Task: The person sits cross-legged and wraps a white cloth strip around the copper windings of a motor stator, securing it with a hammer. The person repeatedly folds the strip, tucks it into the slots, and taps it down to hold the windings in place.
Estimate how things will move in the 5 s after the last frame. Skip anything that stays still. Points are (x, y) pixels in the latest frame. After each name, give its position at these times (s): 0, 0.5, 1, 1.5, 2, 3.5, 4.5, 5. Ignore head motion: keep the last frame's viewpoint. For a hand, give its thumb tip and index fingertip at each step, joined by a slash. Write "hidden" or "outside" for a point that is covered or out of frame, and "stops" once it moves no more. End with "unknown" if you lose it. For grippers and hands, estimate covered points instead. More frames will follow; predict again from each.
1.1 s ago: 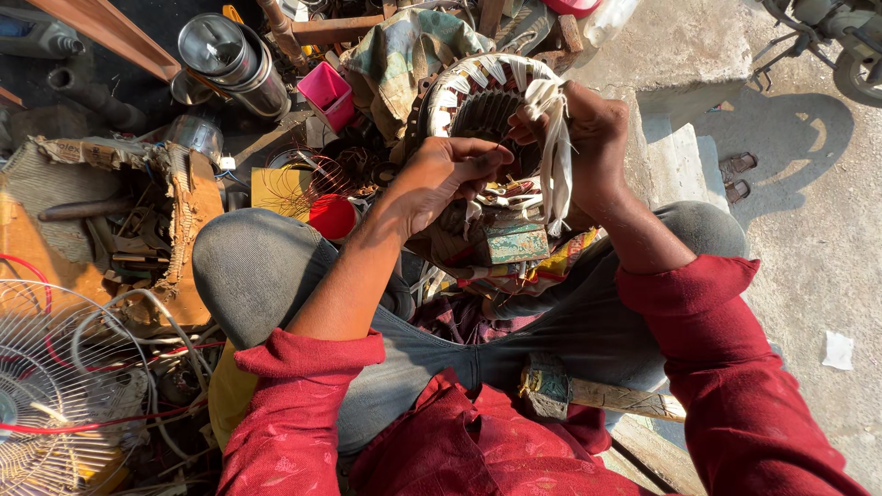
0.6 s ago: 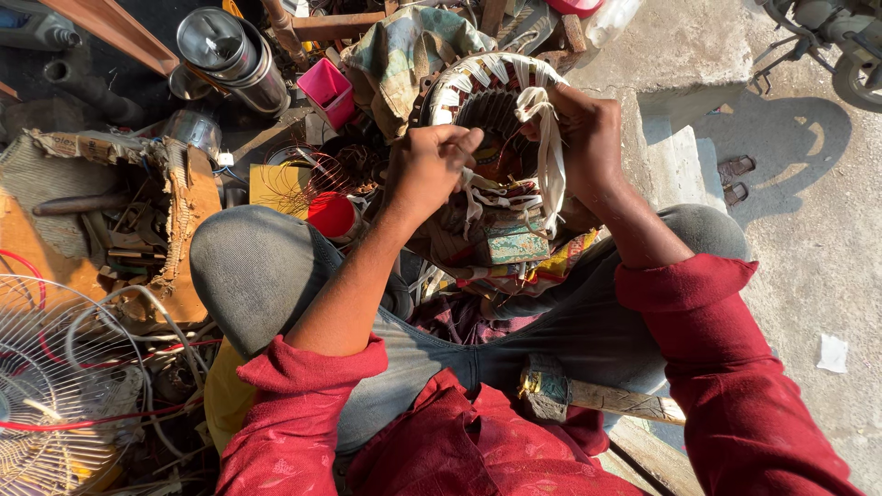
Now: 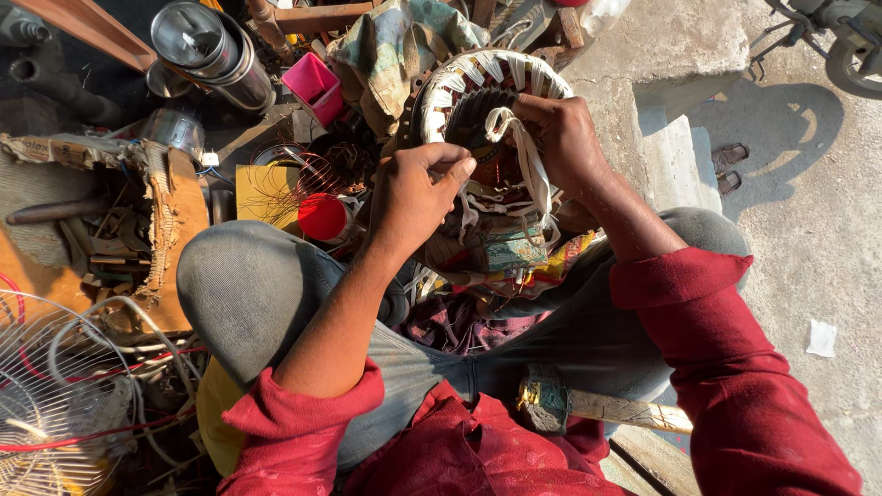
white cloth strip: (528, 158) (546, 187) (540, 191) (523, 178) (524, 154) (529, 155) (518, 171) (523, 173)
left hand: (471, 161)/(464, 155) (469, 144)/(464, 117) (467, 135)/(467, 105) (466, 140)/(468, 108) (477, 184)/(465, 165) (517, 265)/(503, 227) (564, 321)/(532, 237) (507, 236)/(500, 223)
right hand: (520, 127)/(513, 116) (536, 160)/(527, 136) (515, 175)/(507, 151) (489, 156)/(487, 150) (497, 119)/(500, 140) (509, 162)/(507, 134) (498, 166)/(489, 133) (502, 173)/(508, 156)

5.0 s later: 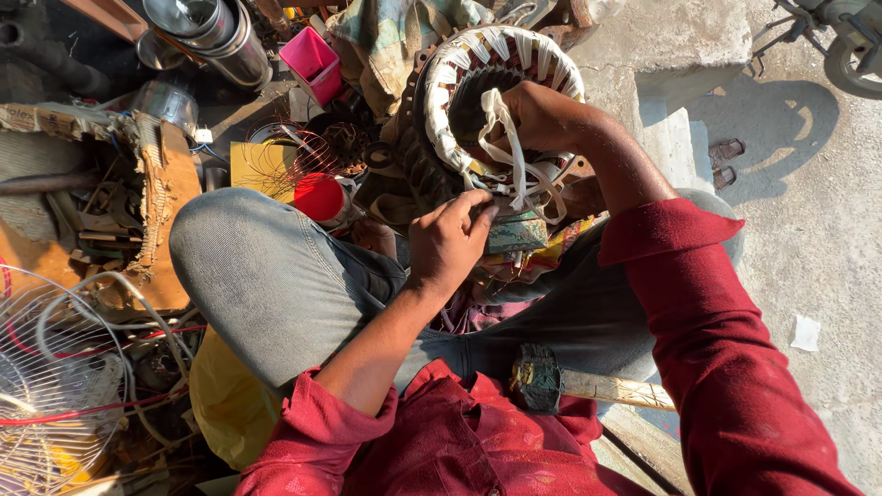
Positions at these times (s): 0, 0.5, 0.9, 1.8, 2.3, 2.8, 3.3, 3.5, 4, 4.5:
white cloth strip: (514, 152) (505, 156) (505, 151) (500, 153) (502, 161) (500, 160) (492, 171) (494, 166) (481, 178) (508, 134)
left hand: (496, 212)/(488, 199) (498, 214)/(490, 197) (494, 210)/(488, 198) (497, 209)/(490, 201) (497, 209)/(491, 200) (499, 207)/(491, 200) (496, 212)/(491, 200) (498, 213)/(494, 204) (490, 213)/(486, 211) (493, 232)/(477, 224)
right hand: (493, 151)/(499, 134) (500, 150)/(486, 131) (497, 155)/(496, 134) (490, 154)/(494, 140) (499, 160)/(502, 144) (497, 148)/(493, 135) (496, 146)/(492, 143) (492, 151)/(490, 140) (486, 127)/(482, 125) (526, 127)/(508, 110)

